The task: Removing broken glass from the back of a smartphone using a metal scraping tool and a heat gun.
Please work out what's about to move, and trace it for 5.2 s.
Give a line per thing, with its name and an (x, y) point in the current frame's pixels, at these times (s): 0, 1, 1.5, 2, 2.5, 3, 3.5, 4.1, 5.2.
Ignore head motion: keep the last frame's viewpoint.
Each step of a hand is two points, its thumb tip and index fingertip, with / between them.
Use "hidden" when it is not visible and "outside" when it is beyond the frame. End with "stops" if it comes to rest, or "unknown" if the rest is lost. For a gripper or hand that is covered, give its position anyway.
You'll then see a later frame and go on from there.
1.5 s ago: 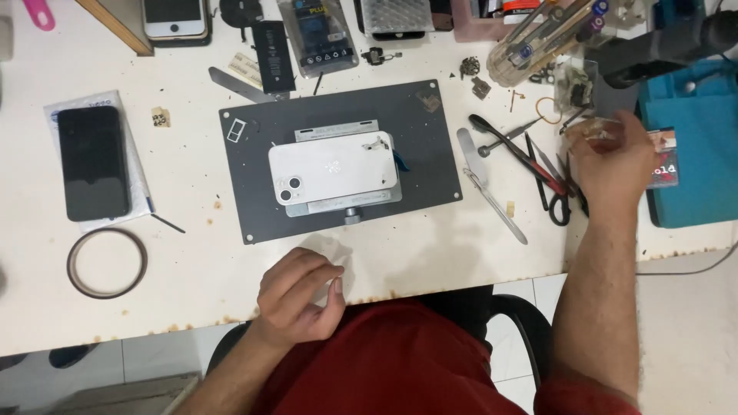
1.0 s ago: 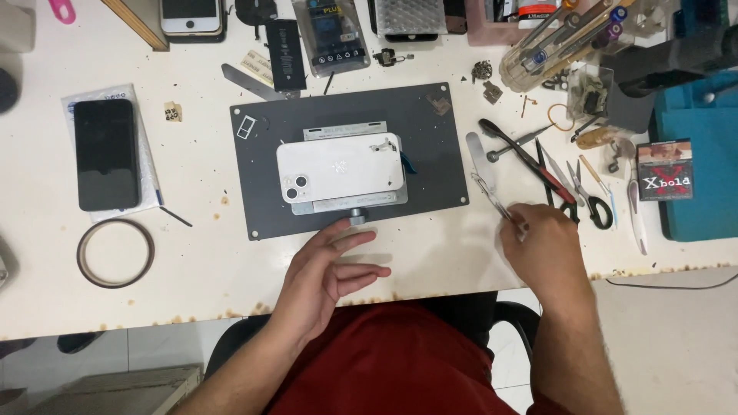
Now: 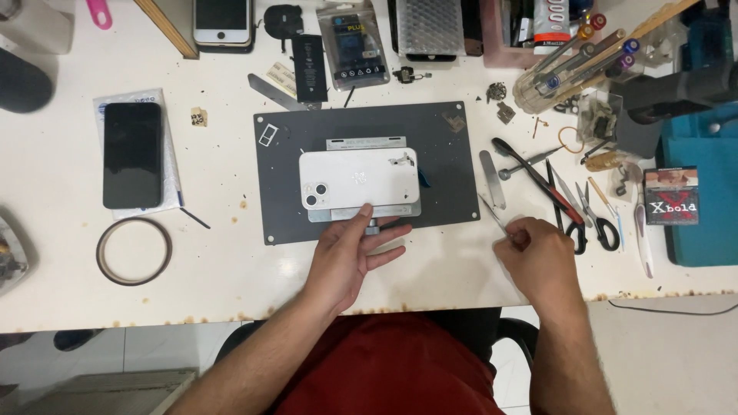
metal scalpel scraping tool: (499, 224) (428, 205) (415, 186) (410, 178) (422, 184) (413, 174) (411, 175) (416, 173) (422, 182)
left hand: (369, 204)/(389, 222) (376, 205)/(390, 209) (379, 207)/(390, 213) (384, 206)/(395, 217) stops
right hand: (509, 247)/(512, 234) (456, 206)/(450, 180) (444, 189)/(428, 176) (446, 187)/(427, 176) (451, 192)/(429, 176) (447, 186)/(426, 174) (443, 189)/(425, 180) (449, 186)/(425, 169) (444, 205)/(429, 179)

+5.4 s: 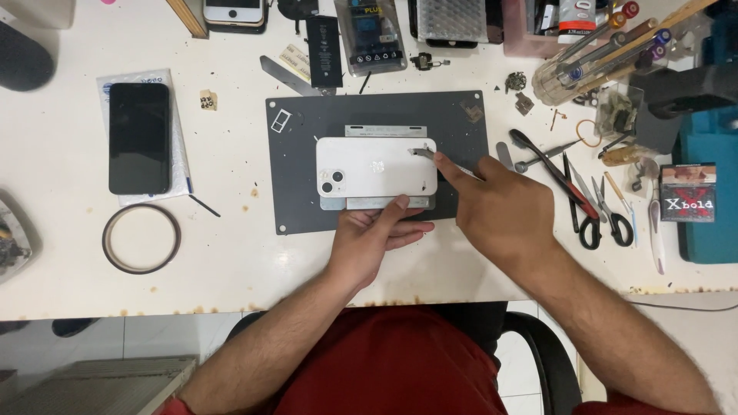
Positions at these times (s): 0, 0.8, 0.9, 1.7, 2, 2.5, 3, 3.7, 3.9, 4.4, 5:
metal scalpel scraping tool: (454, 166) (446, 172) (449, 173) (442, 161) (450, 166) (449, 150) (443, 158) (441, 155) (442, 155) (438, 159) (440, 151)
right hand: (472, 191)/(454, 164) (452, 191)/(435, 171) (455, 194)/(439, 170) (464, 175)/(445, 162) (464, 182)/(440, 167) (469, 162)/(457, 153) (468, 171)/(456, 163) (475, 167)/(458, 166) (476, 173)/(456, 161) (467, 187)/(450, 167) (462, 166)/(451, 156)

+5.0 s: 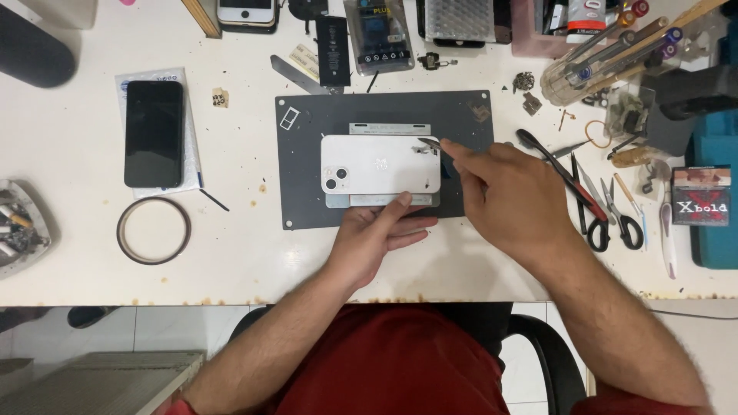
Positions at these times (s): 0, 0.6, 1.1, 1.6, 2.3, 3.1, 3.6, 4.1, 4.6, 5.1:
metal scalpel scraping tool: (445, 146) (457, 152) (456, 183) (451, 179) (451, 174) stops
left hand: (409, 198)/(418, 207) (387, 196)/(390, 213) (396, 202)/(392, 208) stops
right hand: (467, 162)/(457, 152) (467, 160)/(463, 145) (472, 196)/(462, 185) (480, 191)/(459, 185) (481, 184)/(458, 175) (479, 183)/(458, 178) (482, 187)/(457, 177) (484, 183)/(464, 176) (480, 180)/(459, 174) (479, 181)/(454, 172)

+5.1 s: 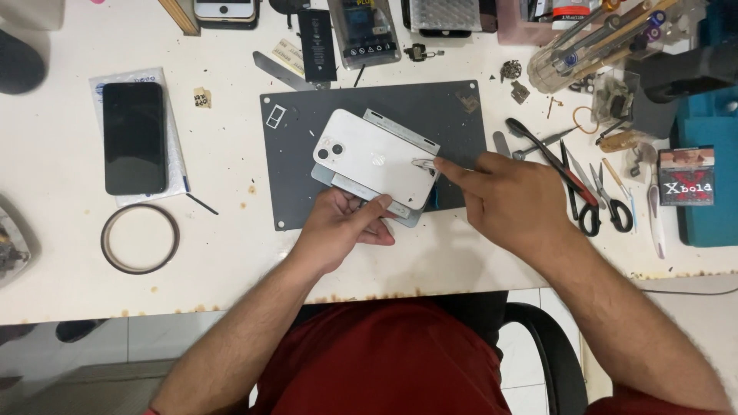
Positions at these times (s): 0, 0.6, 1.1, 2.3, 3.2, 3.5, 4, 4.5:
right hand: (471, 175)/(446, 167) (470, 179)/(452, 168) (468, 174)/(448, 169) (468, 182)/(449, 177) (462, 187)/(449, 174) (462, 195)/(448, 177) (468, 182)/(448, 171) (470, 175)/(457, 165)

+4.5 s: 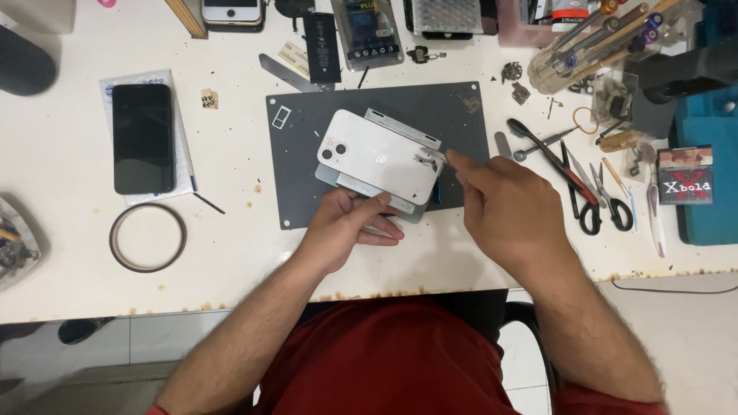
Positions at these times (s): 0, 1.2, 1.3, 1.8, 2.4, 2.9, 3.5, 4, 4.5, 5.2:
white smartphone in metal clamp fixture: (379, 158) (376, 160) (375, 160) (376, 162) (379, 161) (378, 161) (377, 160) (379, 160) (396, 142) (396, 142)
metal scalpel scraping tool: (445, 158) (455, 178) (456, 180) (458, 171) (450, 161) (447, 170) (444, 165) (434, 127) (452, 151) (456, 183)
left hand: (391, 196)/(392, 207) (398, 202)/(399, 213) (399, 202)/(399, 212) (399, 203)/(400, 213) (399, 203)/(399, 212) (399, 201)/(399, 212) (399, 202)/(399, 211) (392, 198)/(369, 192) (374, 163)/(370, 146) (370, 173)/(362, 144)
right hand: (472, 175)/(459, 165) (464, 199)/(450, 182) (470, 198)/(452, 177) (472, 181)/(450, 170) (477, 177)/(460, 164) (478, 190)/(460, 177) (475, 185)/(459, 174) (425, 134)/(419, 139) (439, 173)/(435, 183) (466, 188)/(459, 178)

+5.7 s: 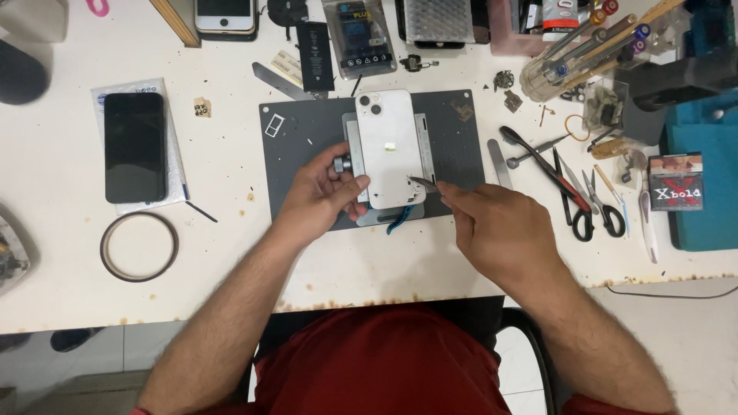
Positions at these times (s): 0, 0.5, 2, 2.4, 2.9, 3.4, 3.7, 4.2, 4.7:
metal scalpel scraping tool: (437, 186) (433, 187) (430, 181) (434, 180) (439, 182) (427, 173) (433, 177) stops
left hand: (365, 182)/(357, 150) (365, 182)/(355, 151) (358, 174)/(349, 142) (357, 172)/(347, 140) (356, 171)/(342, 132) (358, 170)/(342, 131) (358, 171)/(346, 139) stops
right hand: (461, 198)/(446, 192) (459, 203)/(446, 194) (465, 210)/(448, 186) (457, 194)/(445, 184) (460, 193)/(442, 185) (459, 190)/(436, 180) (460, 192)/(441, 183) (460, 195)/(439, 183) (457, 200)/(441, 190)

